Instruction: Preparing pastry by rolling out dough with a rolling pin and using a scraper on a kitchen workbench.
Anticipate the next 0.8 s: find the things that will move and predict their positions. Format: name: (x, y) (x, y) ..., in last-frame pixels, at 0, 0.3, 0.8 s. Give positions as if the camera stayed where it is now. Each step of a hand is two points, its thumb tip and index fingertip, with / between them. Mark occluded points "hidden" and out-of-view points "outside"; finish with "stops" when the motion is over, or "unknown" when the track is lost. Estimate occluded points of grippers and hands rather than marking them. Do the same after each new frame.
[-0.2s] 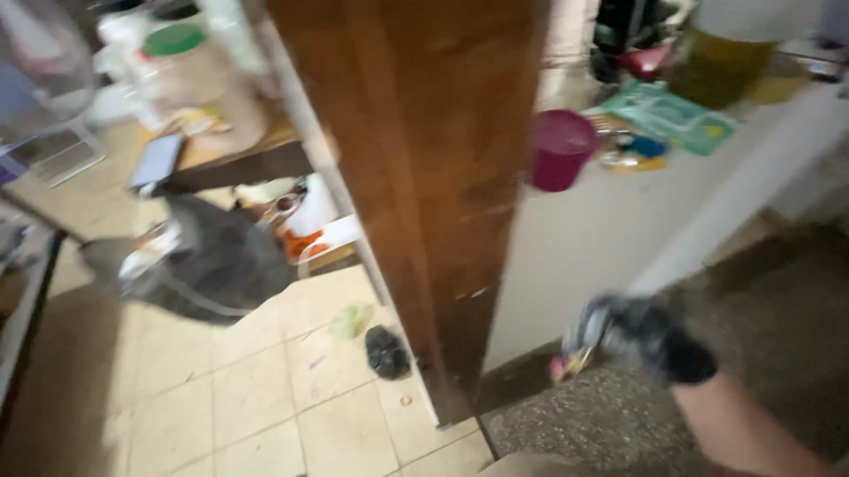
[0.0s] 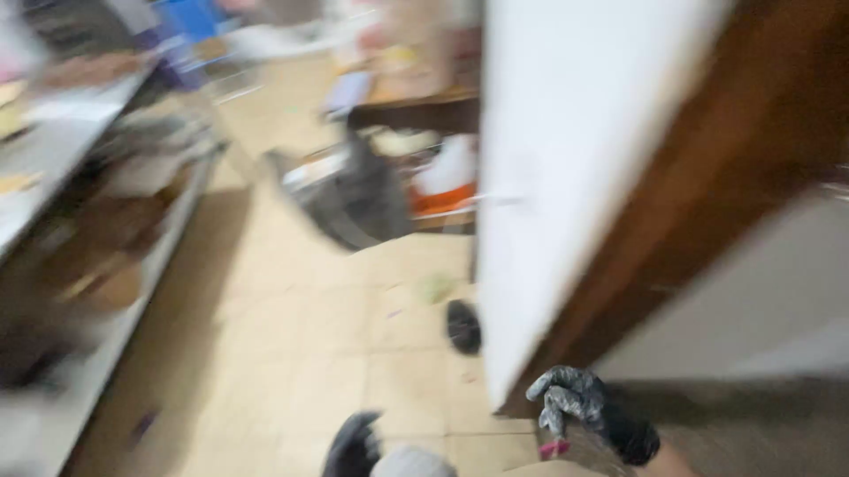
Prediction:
small pink-tipped pastry tool: (553, 445) (389, 388) hidden
left hand: (381, 452)/(395, 450) (273, 430)/(298, 427) (65, 442)/(92, 426)
right hand: (554, 392)/(539, 397) (385, 397)/(378, 388) (249, 289)/(249, 301)

